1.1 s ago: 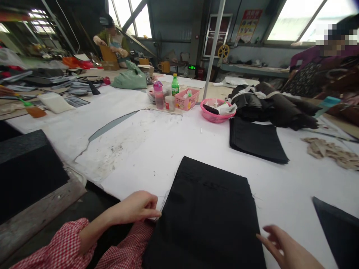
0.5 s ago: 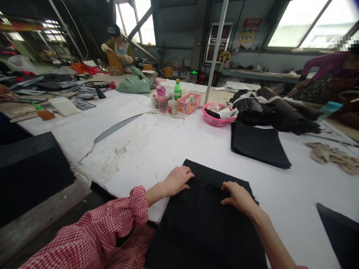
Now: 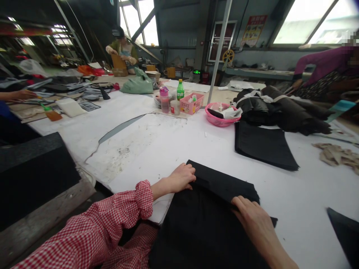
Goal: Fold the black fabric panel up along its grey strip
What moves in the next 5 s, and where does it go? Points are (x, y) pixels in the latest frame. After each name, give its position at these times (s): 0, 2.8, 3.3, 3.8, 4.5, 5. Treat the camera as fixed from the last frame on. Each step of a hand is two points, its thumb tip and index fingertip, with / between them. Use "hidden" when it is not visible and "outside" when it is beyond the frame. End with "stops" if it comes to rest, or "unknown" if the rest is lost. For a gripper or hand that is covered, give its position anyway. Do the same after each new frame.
folded black fabric panel: (206, 224) (213, 216) (214, 213) (212, 214) stops
left hand: (193, 189)/(192, 182) (187, 197)/(188, 193) (179, 215)/(180, 197) (173, 200)/(177, 189) (191, 178)/(197, 167) (192, 180)/(193, 177)

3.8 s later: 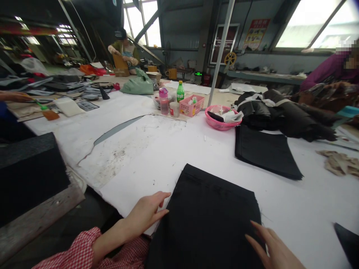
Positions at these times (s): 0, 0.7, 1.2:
left hand: (167, 210)/(172, 197) (188, 185)/(194, 173) (189, 187)/(190, 184)
right hand: (248, 239)/(249, 225) (219, 193)/(217, 188) (238, 206)/(236, 204)

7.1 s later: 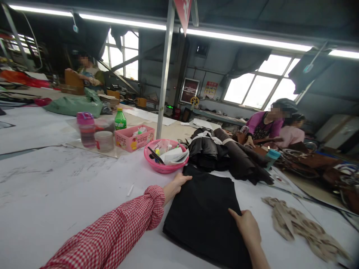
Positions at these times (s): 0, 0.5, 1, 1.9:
right hand: (234, 208)/(242, 212) (238, 208)/(245, 206) (238, 210)/(246, 209) (213, 193)/(216, 186)

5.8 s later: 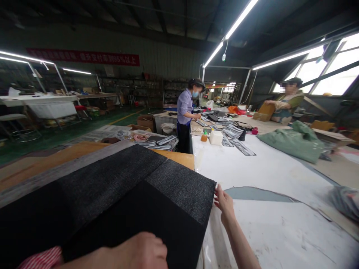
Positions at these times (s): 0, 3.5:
black fabric panel with grey strip: (149, 223) (187, 248)
left hand: outside/(172, 265) (240, 186)/(240, 185)
right hand: (216, 185)/(213, 191) (231, 255)/(222, 251)

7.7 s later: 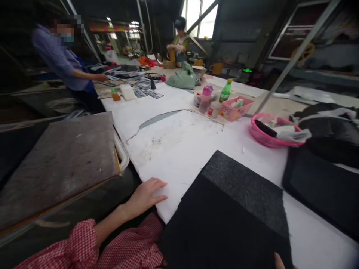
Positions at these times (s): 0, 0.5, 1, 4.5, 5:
black fabric panel with grey strip: hidden (227, 236) (223, 259) (231, 264) (232, 258)
left hand: (164, 192)/(165, 184) (187, 214)/(190, 191) (177, 232)/(182, 208) outside outside/(207, 262)

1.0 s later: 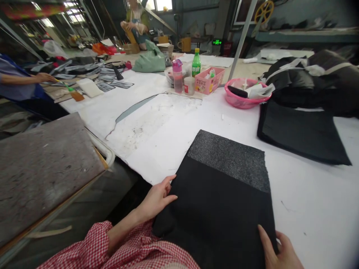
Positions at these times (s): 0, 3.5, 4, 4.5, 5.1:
left hand: (176, 195)/(177, 177) (195, 224)/(204, 225) (194, 224)/(205, 205) (194, 216)/(201, 210) (194, 215)/(199, 204)

